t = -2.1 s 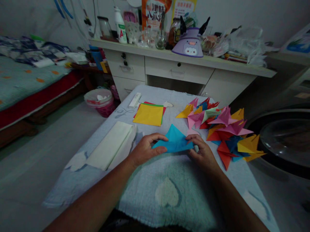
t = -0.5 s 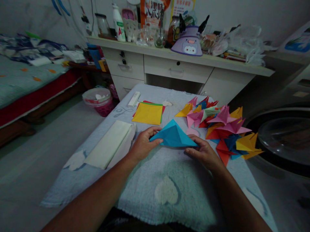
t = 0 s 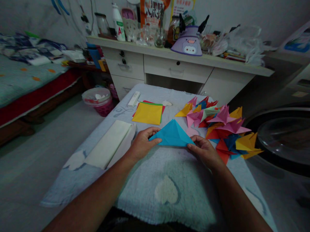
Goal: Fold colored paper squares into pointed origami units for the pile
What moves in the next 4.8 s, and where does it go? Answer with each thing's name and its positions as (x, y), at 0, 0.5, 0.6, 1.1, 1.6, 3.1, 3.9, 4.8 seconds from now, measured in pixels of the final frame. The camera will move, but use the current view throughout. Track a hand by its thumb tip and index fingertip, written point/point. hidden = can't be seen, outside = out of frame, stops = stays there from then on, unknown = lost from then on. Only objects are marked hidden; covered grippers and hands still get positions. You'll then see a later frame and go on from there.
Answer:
blue origami paper: (173, 135) (175, 143) (177, 145) (175, 150) (176, 151) (172, 145) (169, 144) (166, 144)
left hand: (162, 140)/(162, 132) (164, 146)/(166, 143) (165, 148)/(168, 145) (168, 146)/(168, 148) (169, 147)/(169, 149) (164, 141)/(162, 141) (162, 140)/(161, 137) (160, 172)/(158, 155)
right hand: (188, 144)/(190, 145) (184, 149)/(183, 141) (184, 148)/(183, 144) (180, 150)/(182, 151) (180, 147)/(184, 152) (181, 146)/(181, 140) (175, 150)/(173, 147) (168, 151)/(173, 146)

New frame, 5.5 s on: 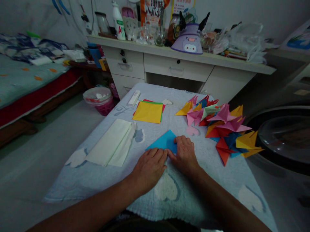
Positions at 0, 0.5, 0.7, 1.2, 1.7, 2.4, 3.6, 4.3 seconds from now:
blue origami paper: (167, 142) (169, 142) (169, 143) (170, 143) (170, 143) (172, 143) (172, 142) (171, 132)
left hand: (165, 165)/(168, 154) (166, 165)/(167, 155) (166, 166)/(167, 155) (162, 166)/(162, 156) (153, 163)/(151, 156) (166, 153)/(164, 135) (163, 151)/(166, 140) (168, 149)/(165, 128)
right hand: (168, 149)/(174, 143) (180, 149)/(187, 131) (186, 150)/(191, 132) (192, 152)/(192, 130) (194, 152)/(192, 130) (184, 143)/(182, 135) (182, 145)/(180, 143) (185, 145)/(180, 139)

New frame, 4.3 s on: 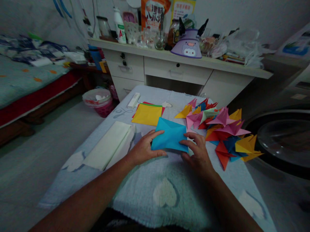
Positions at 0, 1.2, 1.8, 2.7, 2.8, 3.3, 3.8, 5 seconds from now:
blue origami paper: (170, 135) (167, 140) (166, 143) (168, 138) (168, 139) (168, 139) (168, 141) (175, 143)
left hand: (167, 153)/(164, 132) (158, 137)/(158, 129) (152, 138)/(157, 132) (157, 145)/(155, 147) (156, 147)/(154, 148) (159, 148)/(160, 147) (157, 150)/(157, 149) (158, 150)/(162, 145)
right hand: (184, 149)/(180, 143) (183, 150)/(178, 148) (182, 151)/(175, 146) (183, 150)/(179, 148) (181, 149)/(178, 148) (181, 149)/(178, 145) (181, 151)/(177, 151) (179, 151)/(182, 132)

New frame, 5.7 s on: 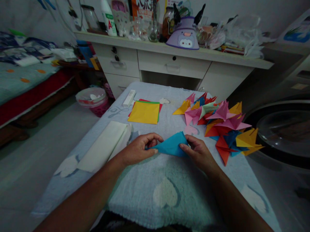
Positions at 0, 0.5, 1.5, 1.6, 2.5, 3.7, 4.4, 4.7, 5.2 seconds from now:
blue origami paper: (173, 145) (171, 146) (171, 149) (171, 149) (171, 150) (168, 144) (164, 145) (164, 144) (163, 142)
left hand: (158, 152)/(162, 144) (164, 148)/(164, 148) (164, 148)/(162, 155) (164, 149)/(161, 155) (164, 148)/(160, 156) (159, 144)/(157, 141) (158, 144)/(157, 140) (156, 144)/(154, 139) (165, 165)/(166, 159)
right hand: (180, 145)/(177, 144) (177, 147)/(174, 148) (178, 144)/(177, 149) (177, 144)/(177, 149) (177, 144)/(178, 150) (179, 146)/(178, 141) (165, 157)/(164, 143) (167, 156)/(164, 143) (170, 151)/(165, 142)

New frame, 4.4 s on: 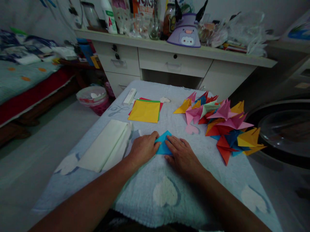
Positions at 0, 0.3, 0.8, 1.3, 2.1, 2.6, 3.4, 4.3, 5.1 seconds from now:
left hand: (159, 142)/(157, 139) (156, 142)/(154, 138) (165, 164)/(167, 158) (153, 173)/(155, 155) (162, 167)/(163, 158) (153, 165)/(151, 159) (145, 163)/(140, 160) (161, 157)/(159, 147) (153, 141)/(158, 131)
right hand: (166, 156)/(164, 142) (167, 155)/(164, 142) (171, 150)/(165, 141) (172, 149)/(166, 143) (166, 151)/(167, 132) (183, 153)/(185, 130) (197, 155)/(189, 132) (180, 149)/(177, 149) (178, 153)/(170, 149)

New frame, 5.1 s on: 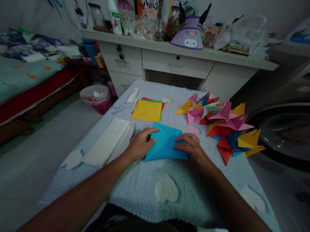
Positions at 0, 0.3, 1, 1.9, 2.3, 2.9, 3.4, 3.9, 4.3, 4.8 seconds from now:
blue origami paper: (166, 142) (165, 143) (168, 137) (171, 139) (169, 141) (169, 142) stops
left hand: (155, 139)/(160, 130) (150, 138)/(157, 132) (160, 149)/(158, 146) (161, 146)/(158, 141) (158, 140)/(152, 143) stops
right hand: (179, 152)/(171, 148) (180, 152)/(174, 149) (181, 147)/(177, 144) (188, 140)/(189, 140) (187, 140)/(189, 140) (190, 138)/(192, 139) (190, 137)/(192, 138) (189, 138)/(193, 138) (189, 138)/(194, 139) (189, 138)/(192, 136)

